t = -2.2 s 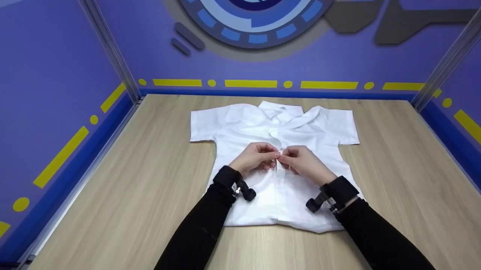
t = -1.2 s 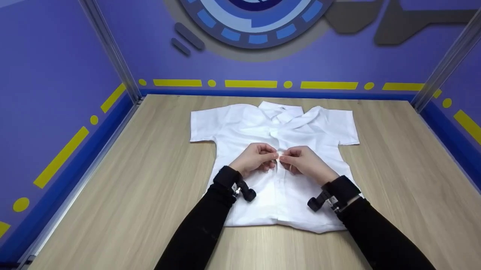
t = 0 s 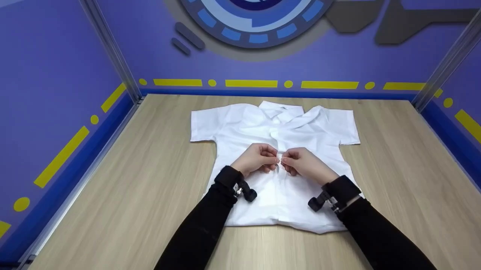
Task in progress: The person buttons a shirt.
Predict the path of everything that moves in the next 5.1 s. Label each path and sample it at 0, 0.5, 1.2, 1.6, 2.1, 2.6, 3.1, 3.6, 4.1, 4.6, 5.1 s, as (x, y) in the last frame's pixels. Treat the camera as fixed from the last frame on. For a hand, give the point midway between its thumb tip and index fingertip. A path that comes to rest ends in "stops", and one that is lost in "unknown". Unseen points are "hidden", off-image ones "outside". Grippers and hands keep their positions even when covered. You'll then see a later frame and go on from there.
white short-sleeved button-up shirt: (280, 166) (280, 164) (280, 151) stops
left hand: (281, 161) (282, 158) (280, 149) (279, 147) (282, 167) (283, 167) (284, 161) stops
right hand: (284, 165) (285, 163) (287, 156) (290, 167) (292, 166) (294, 164) (294, 163) (289, 164) stops

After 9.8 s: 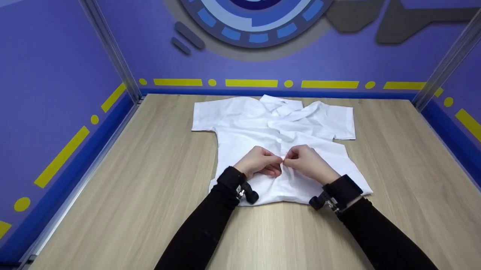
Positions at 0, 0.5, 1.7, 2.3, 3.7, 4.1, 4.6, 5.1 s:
left hand: (285, 165) (284, 166) (283, 167) (283, 168) (285, 167) (285, 168) (285, 169) (265, 156)
right hand: (288, 165) (287, 166) (287, 167) (287, 167) (288, 167) (288, 169) (288, 170) (308, 155)

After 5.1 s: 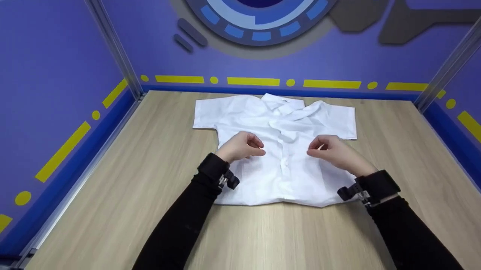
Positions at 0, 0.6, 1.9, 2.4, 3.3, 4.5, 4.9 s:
white short-sleeved button-up shirt: (283, 150) (282, 159) (281, 165) (280, 167) (281, 168) (283, 162) (282, 162)
left hand: (266, 155) (243, 177) (288, 173) (287, 182) (273, 164) (225, 139) (226, 145)
right hand: (309, 155) (324, 182) (281, 141) (275, 145) (286, 137) (329, 142) (332, 149)

